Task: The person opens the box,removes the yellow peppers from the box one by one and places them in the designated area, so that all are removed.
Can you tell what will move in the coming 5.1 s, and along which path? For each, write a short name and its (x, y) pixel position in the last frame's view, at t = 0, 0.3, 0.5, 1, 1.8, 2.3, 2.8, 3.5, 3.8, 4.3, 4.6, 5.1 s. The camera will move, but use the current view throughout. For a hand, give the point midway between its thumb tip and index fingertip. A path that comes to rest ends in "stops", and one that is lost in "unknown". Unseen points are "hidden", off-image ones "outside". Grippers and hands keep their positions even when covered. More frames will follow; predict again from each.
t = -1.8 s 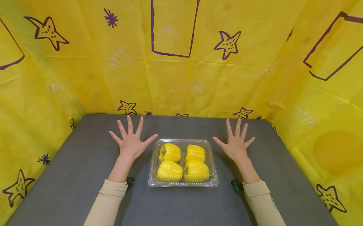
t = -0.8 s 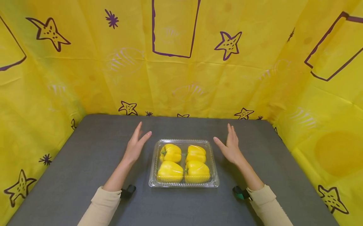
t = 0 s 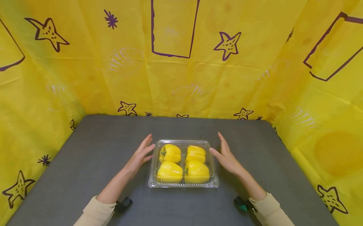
left hand: (150, 140) (152, 143) (154, 146) (157, 154) (163, 165) (164, 169) (164, 169) (164, 165) (164, 162) (164, 161) stops
right hand: (213, 141) (209, 145) (207, 147) (203, 155) (198, 167) (199, 172) unknown

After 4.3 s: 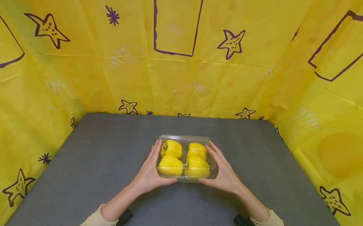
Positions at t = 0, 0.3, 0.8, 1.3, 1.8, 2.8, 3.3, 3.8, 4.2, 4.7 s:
left hand: (166, 161) (166, 160) (165, 158) (165, 160) (163, 160) (161, 162) stops

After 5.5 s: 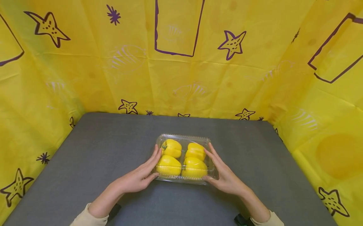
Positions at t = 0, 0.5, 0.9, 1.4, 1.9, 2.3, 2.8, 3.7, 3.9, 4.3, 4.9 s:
left hand: (157, 164) (157, 162) (156, 161) (153, 158) (156, 158) (159, 159) (160, 161) unknown
right hand: (202, 165) (202, 165) (202, 162) (204, 151) (209, 135) (210, 127) (209, 122) (208, 130) (209, 132) (209, 134) (205, 137)

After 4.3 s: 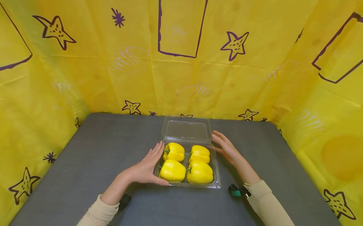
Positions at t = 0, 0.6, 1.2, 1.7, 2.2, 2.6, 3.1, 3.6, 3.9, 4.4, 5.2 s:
right hand: (212, 134) (207, 137) (198, 153) (194, 165) (192, 172) (191, 174) (189, 174) (189, 174) (190, 174) (190, 172) (194, 170)

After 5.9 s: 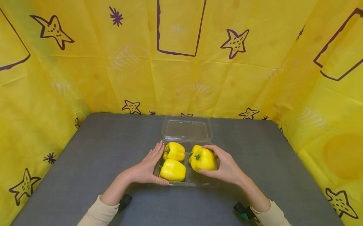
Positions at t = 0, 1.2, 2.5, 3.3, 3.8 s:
yellow bell pepper: (204, 161) (219, 145) (227, 136) stops
right hand: (199, 161) (216, 142) (226, 130) stops

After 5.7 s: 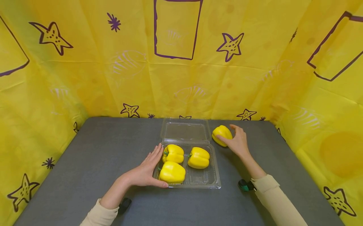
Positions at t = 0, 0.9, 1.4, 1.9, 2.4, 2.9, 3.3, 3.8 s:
right hand: (223, 131) (213, 137) (208, 142) (201, 147) (197, 153) (194, 157) (193, 159) (193, 160)

